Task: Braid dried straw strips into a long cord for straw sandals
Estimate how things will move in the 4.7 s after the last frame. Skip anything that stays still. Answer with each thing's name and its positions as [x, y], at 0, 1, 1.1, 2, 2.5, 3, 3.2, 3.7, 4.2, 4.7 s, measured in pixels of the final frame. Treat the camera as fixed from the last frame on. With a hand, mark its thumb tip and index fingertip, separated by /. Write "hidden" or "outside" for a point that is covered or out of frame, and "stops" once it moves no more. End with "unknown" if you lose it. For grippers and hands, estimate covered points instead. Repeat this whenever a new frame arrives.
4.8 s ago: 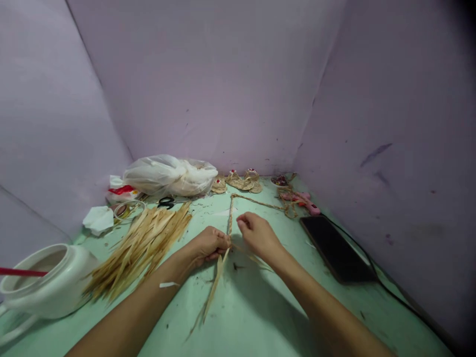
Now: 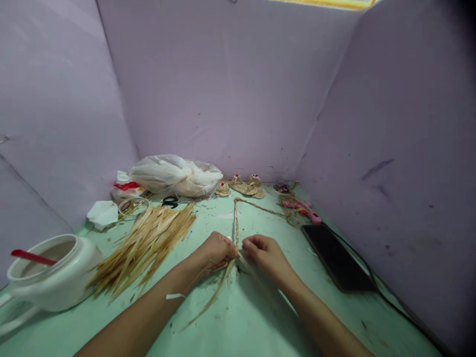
pale dried straw strip: hidden hidden hidden [159, 218] [162, 224] [165, 211] [193, 247] [195, 288] [200, 270] [202, 276]
left hand: [237, 256]/[231, 256] [184, 225]/[187, 226] [170, 213]/[174, 212] [162, 214]/[162, 214] [170, 214]/[174, 215] [175, 202]/[176, 201] [207, 233]/[210, 233] [231, 254]/[229, 260] [233, 249]/[228, 248] [233, 255]/[230, 256]
right hand: [243, 242]/[242, 249] [233, 251]/[237, 258] [233, 252]/[236, 259] [233, 252]/[237, 259] [234, 252]/[238, 258] stops

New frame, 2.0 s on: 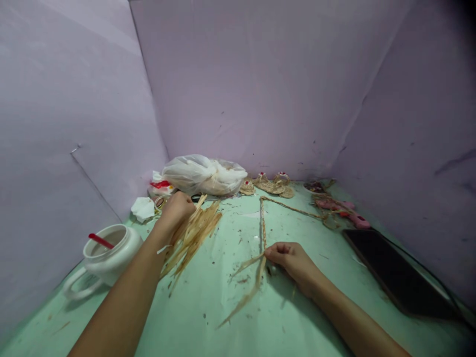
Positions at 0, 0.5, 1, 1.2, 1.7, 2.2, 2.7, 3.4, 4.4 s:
pale dried straw strip: [192, 214] [194, 220] [197, 207] [225, 244] [228, 284] [233, 267] [234, 273] [256, 302] [290, 305]
left hand: [194, 210]/[194, 211] [201, 211]/[204, 212] [207, 199]/[207, 199] [238, 231]/[241, 232] [264, 255]/[262, 261] [267, 250]/[261, 248] [266, 256]/[263, 257] [268, 256]/[269, 258] [279, 254]/[269, 256]

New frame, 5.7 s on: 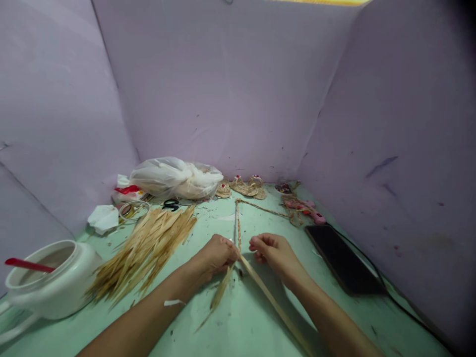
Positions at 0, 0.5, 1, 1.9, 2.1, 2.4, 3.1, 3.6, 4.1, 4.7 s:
pale dried straw strip: [269, 296] [273, 320] [275, 326] [234, 321] [225, 320] [212, 318] [216, 325] stops
tapered dried straw strip: hidden hidden hidden hidden hidden hidden hidden hidden [158, 225] [170, 251]
left hand: [240, 258]/[238, 260] [233, 263]/[233, 267] unknown
right hand: [247, 242]/[248, 253] [240, 260]/[243, 266] [240, 257]/[241, 261] [244, 275]/[239, 279] [240, 278]/[238, 282] [243, 252]/[243, 256] [242, 265]/[243, 270] stops

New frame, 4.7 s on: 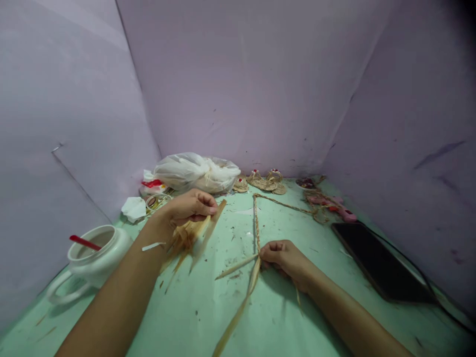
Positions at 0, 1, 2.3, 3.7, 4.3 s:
tapered dried straw strip: [193, 238] [220, 278] [226, 301] [233, 304] [232, 306]
broad tan straw strip: [210, 230] [183, 224] stops
left hand: [217, 212]/[211, 213] [252, 257]/[252, 259] [256, 255]/[254, 258] [260, 257]/[262, 262] [262, 253]/[259, 258]
right hand: [259, 256]/[263, 262] [262, 256]/[262, 261] [261, 256]/[262, 260] [263, 258]/[260, 257] [269, 260]/[265, 251]

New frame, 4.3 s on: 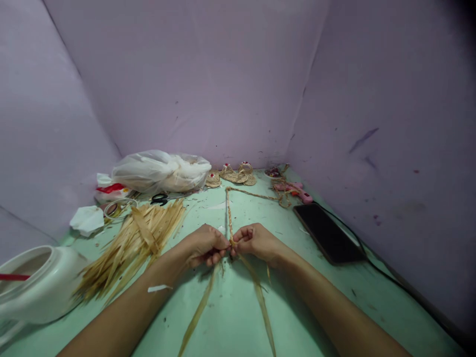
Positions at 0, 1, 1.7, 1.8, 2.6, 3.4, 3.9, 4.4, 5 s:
left hand: [230, 246]/[227, 251] [231, 250]/[227, 250] [228, 251]/[231, 257] [227, 252]/[232, 257] [232, 251]/[230, 252] [227, 249]/[226, 251] [222, 251]/[220, 256] [235, 269]/[236, 271] [230, 255]/[228, 260]
right hand: [237, 252]/[234, 243] [236, 249]/[237, 252] [239, 253]/[238, 259] [238, 257]/[235, 264] [228, 260]/[230, 251] [232, 246]/[235, 251] [230, 248]/[230, 254] [230, 250]/[229, 252] [232, 254]/[233, 261]

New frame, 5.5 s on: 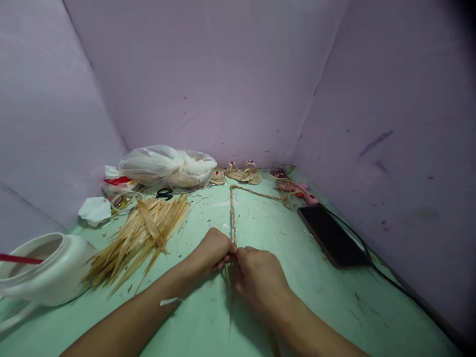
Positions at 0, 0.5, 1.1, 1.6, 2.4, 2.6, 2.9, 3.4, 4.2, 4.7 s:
left hand: [233, 254]/[230, 256] [234, 252]/[233, 255] [226, 251]/[224, 259] [240, 265]/[236, 271] [227, 255]/[227, 259] unknown
right hand: [236, 265]/[236, 265] [238, 241]/[241, 250] [234, 251]/[237, 254] [232, 250]/[234, 253] [238, 253]/[237, 258] [240, 262]/[237, 270] [235, 273]/[231, 268] [232, 249]/[235, 256] [230, 255]/[232, 258] [233, 257]/[232, 260]

